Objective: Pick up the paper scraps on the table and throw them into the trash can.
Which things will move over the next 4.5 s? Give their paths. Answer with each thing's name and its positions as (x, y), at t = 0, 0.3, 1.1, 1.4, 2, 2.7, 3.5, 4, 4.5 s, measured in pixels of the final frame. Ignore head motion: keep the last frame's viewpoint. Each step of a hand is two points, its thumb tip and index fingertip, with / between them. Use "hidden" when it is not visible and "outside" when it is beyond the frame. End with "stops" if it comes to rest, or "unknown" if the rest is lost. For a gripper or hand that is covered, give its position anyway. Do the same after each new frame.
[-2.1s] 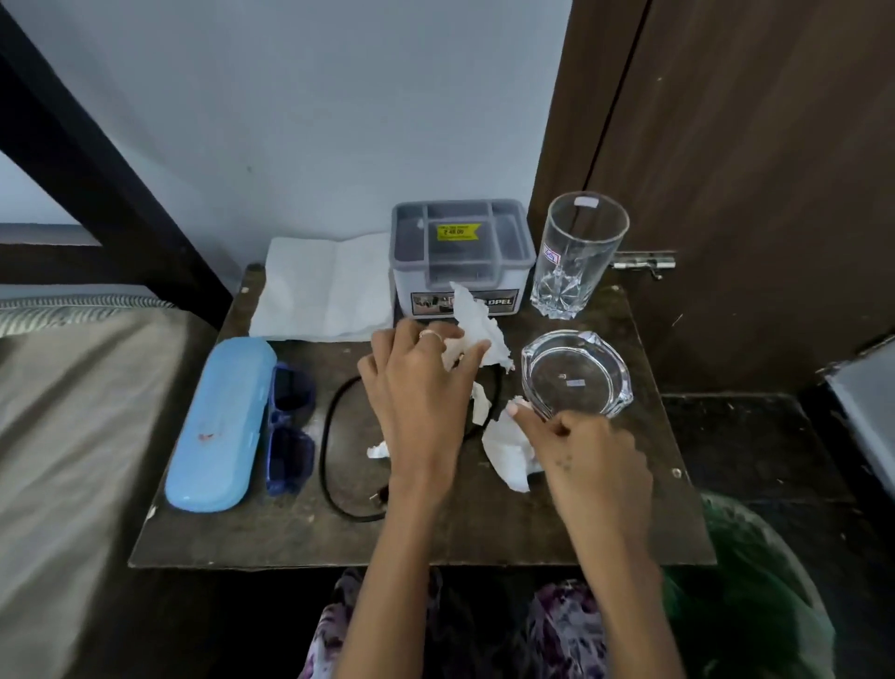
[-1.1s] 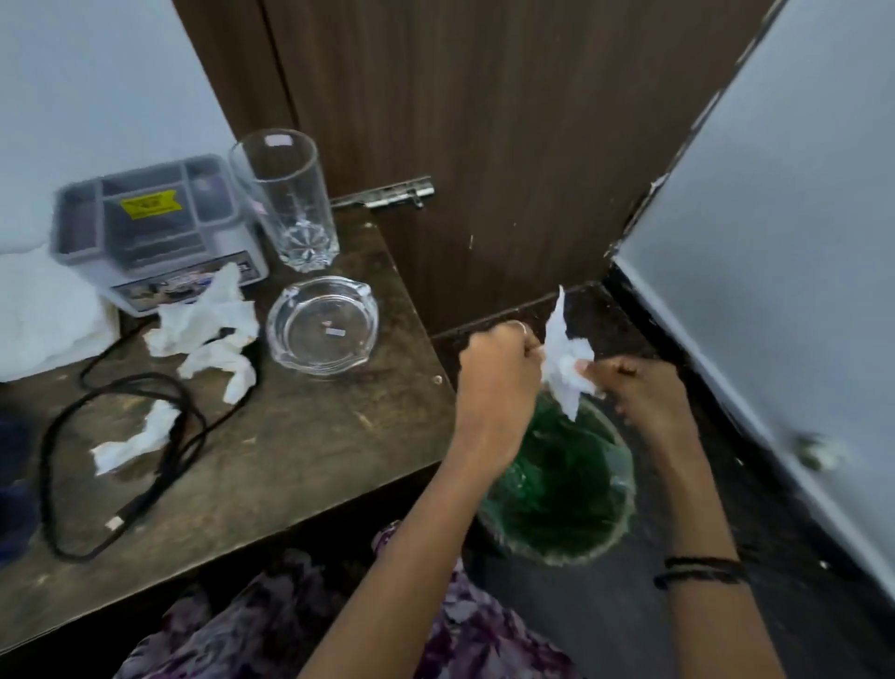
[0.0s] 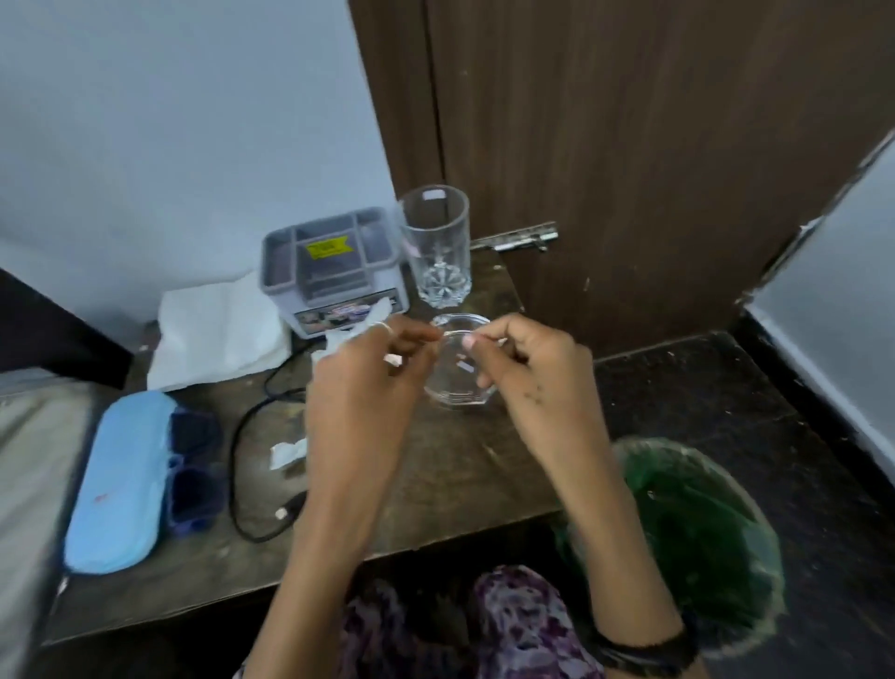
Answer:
large white paper scrap: (355, 329) (363, 336) (371, 304) (451, 296) (695, 449) hidden hidden hidden hidden
small curled white paper scrap: (394, 360) (362, 378) (415, 328) (498, 309) (726, 464) hidden hidden hidden hidden
narrow white paper scrap: (288, 454) (288, 454) (288, 454) (288, 454) (288, 454) (288, 454) (311, 435) (294, 413) (521, 370)
left hand: (435, 347)/(450, 340) (330, 354)/(321, 327) (337, 310)/(345, 313) (432, 305)/(427, 312) (680, 465)/(673, 478) (689, 472)/(691, 460) (297, 446)/(281, 423) (263, 425)/(257, 440) (477, 389)/(480, 361)
right hand: (464, 338)/(464, 351) (360, 368)/(367, 345) (405, 324)/(405, 324) (490, 306)/(489, 306) (728, 476)/(726, 480) (714, 448)/(704, 452) (302, 402)/(298, 400) (297, 416)/(286, 384) (522, 417)/(526, 401)

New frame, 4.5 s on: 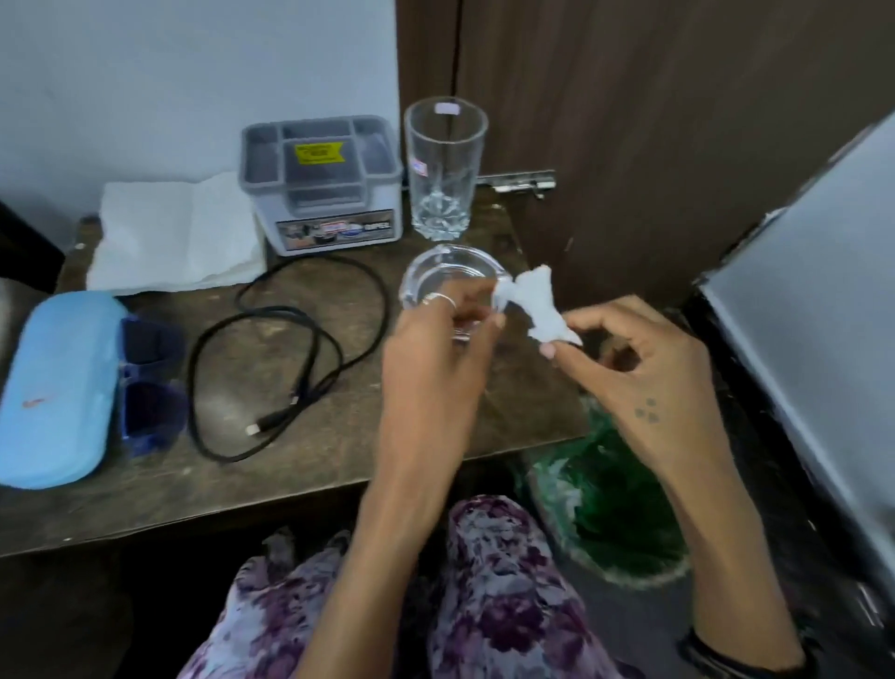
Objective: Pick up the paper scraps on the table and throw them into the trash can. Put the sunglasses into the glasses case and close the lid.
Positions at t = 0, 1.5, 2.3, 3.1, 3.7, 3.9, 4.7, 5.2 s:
light blue glasses case: (59, 388) (59, 388) (43, 367) (67, 326) (393, 365) (414, 388) (422, 402) (440, 392)
left hand: (498, 312)/(503, 284) (496, 341)/(516, 295) (130, 375)/(86, 338) (88, 381)/(11, 323) (381, 409)/(377, 327) (402, 433)/(391, 347) (409, 455)/(343, 344) (412, 459)/(344, 340)
right hand: (540, 346)/(546, 329) (519, 313)/(509, 302) (217, 344)/(207, 338) (214, 335)/(195, 326) (377, 408)/(332, 316) (423, 424)/(385, 342) (443, 437)/(433, 362) (436, 323)/(431, 309)

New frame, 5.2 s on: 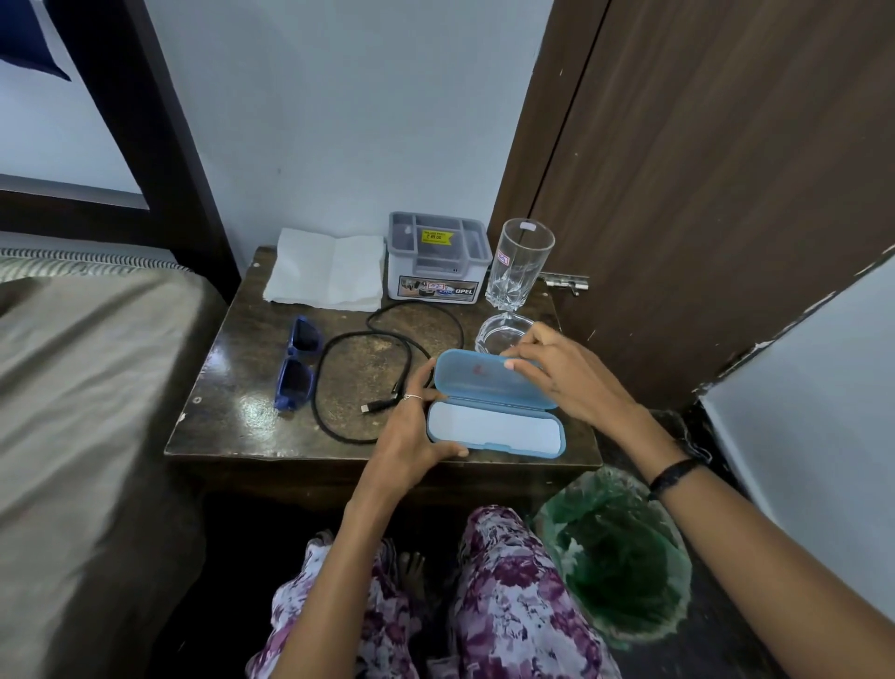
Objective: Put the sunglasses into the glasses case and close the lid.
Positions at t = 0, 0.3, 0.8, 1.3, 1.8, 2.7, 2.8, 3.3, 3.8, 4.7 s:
light blue glasses case: (496, 410) (493, 414) (491, 391) (476, 406) (486, 398) (493, 398) (492, 399) (491, 403) stops
blue sunglasses: (296, 363) (296, 363) (297, 371) (351, 314) (499, 409) (488, 416) stops
left hand: (468, 455)/(437, 361) (468, 445)/(446, 378) (459, 419)/(453, 385) (470, 439)/(441, 370) (475, 444)/(437, 381) (471, 446)/(427, 363) (471, 445)/(426, 362) (471, 448)/(420, 353) (470, 440)/(413, 347) (474, 432)/(438, 357)
right hand: (507, 359)/(500, 351) (417, 353)/(411, 335) (303, 348)/(273, 339) (374, 317)/(369, 304) (515, 417)/(513, 409) (524, 365)/(526, 329) (520, 375)/(519, 342) (534, 384)/(524, 362) (536, 403)/(530, 381) (534, 426)/(527, 398)

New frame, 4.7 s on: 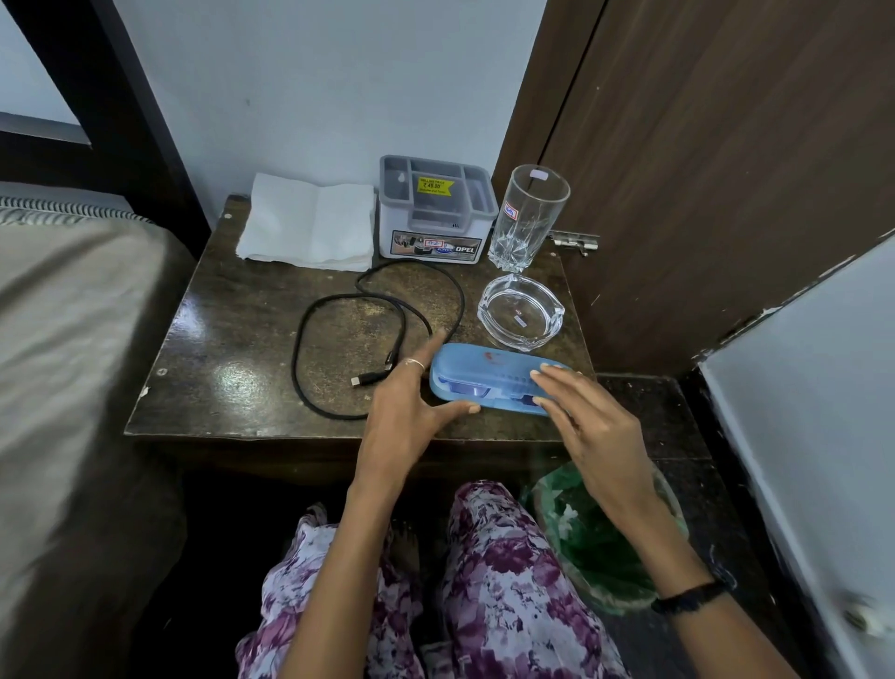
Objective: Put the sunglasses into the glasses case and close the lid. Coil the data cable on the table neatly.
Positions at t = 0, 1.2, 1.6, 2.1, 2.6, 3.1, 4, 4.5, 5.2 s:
light blue glasses case: (495, 379) (491, 373) (445, 333) (261, 300) (246, 310) stops
black data cable: (373, 336) (373, 336) (373, 336) (373, 336) (373, 336) (373, 336) (382, 323) (403, 308) (408, 264)
left hand: (479, 407)/(438, 324) (485, 389)/(445, 339) (446, 366)/(402, 312) (288, 324)/(214, 321) (276, 341)/(210, 350) (276, 334)/(196, 325) (402, 333)/(391, 335) (395, 290)/(412, 300) (395, 175)/(404, 209)
right hand: (545, 402)/(538, 370) (525, 399)/(527, 350) (492, 357)/(495, 302) (291, 325)/(302, 278) (318, 336)/(317, 299) (392, 343)/(385, 321) (441, 333)/(424, 321) (418, 302)/(392, 282) (403, 201)/(392, 181)

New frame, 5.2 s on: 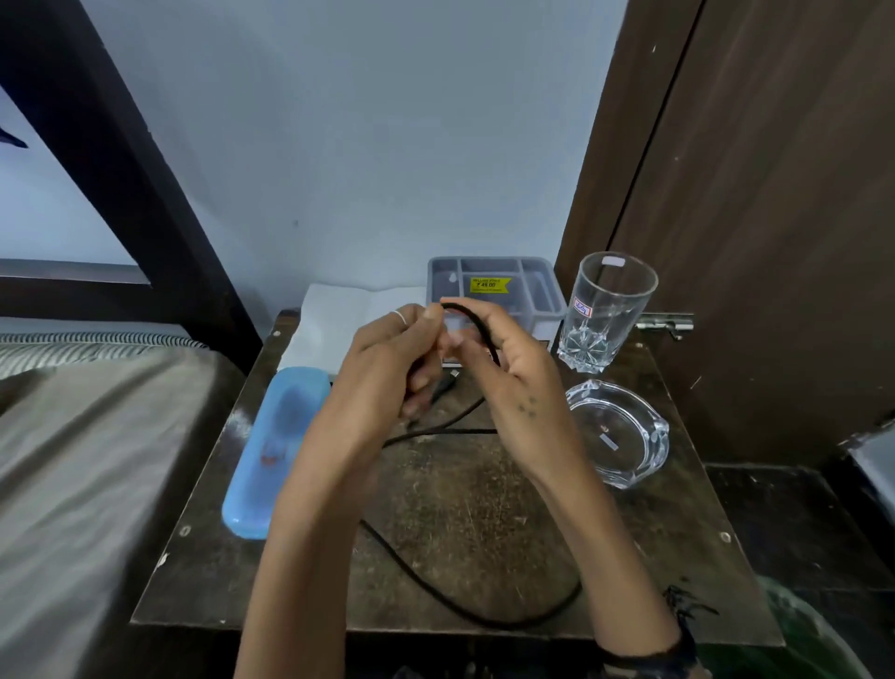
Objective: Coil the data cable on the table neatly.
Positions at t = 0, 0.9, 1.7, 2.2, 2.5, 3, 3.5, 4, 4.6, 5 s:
black data cable: (454, 406) (525, 394) (392, 342) (410, 394) (410, 344) (437, 390) (420, 354) (389, 344) (459, 402) (442, 384)
left hand: (433, 300)/(445, 343) (470, 350)/(490, 387) (406, 321)/(422, 289) (430, 363)/(473, 405) (426, 324)/(463, 299) (447, 366)/(473, 384) (428, 322)/(491, 325) (419, 349)/(416, 305) (493, 399)/(500, 439) (427, 358)/(452, 398)
right hand: (446, 327)/(432, 301) (466, 353)/(481, 350) (405, 389)/(407, 412) (458, 341)/(463, 358) (430, 362)/(411, 400) (468, 351)/(473, 353) (424, 398)/(424, 401) (429, 432)/(420, 378) (524, 330)/(504, 318) (516, 344)/(480, 348)

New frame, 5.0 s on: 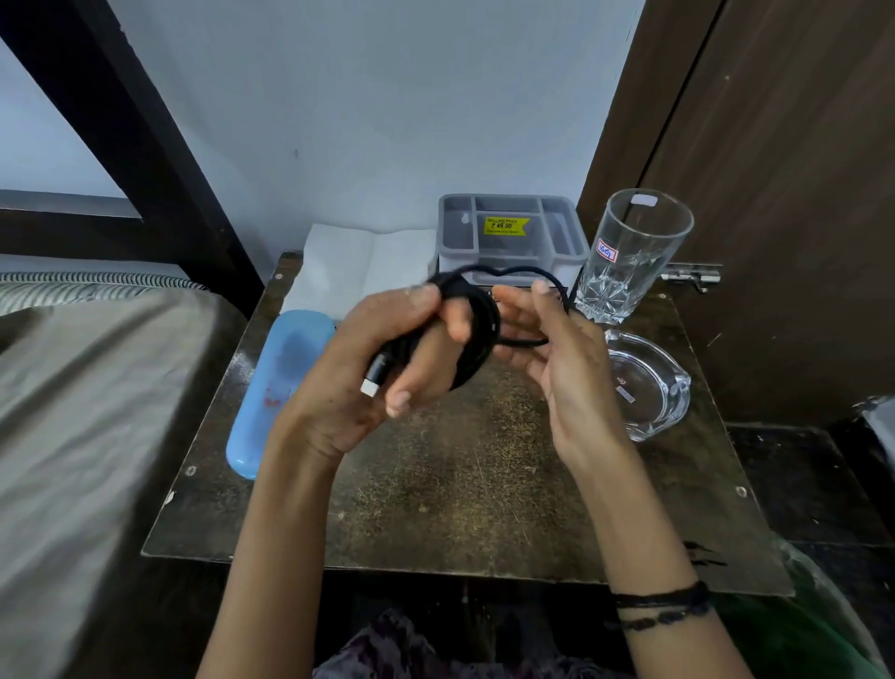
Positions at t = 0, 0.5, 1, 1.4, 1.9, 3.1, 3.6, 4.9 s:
black data cable: (454, 325) (354, 285) (442, 349) (465, 371) (481, 335) (479, 343) (445, 343) (446, 327)
left hand: (440, 290)/(468, 335) (337, 254)/(362, 230) (460, 312)/(482, 352) (494, 382)/(504, 395) (485, 318)/(503, 301) (465, 342)/(479, 335) (434, 341)/(449, 333) (447, 330)/(447, 303)
right hand: (534, 287)/(495, 291) (435, 395)/(413, 364) (515, 302)/(484, 279) (488, 310)/(489, 302) (498, 305)/(478, 300) (504, 328)/(496, 321) (436, 373)/(448, 322) (496, 325)/(498, 307)

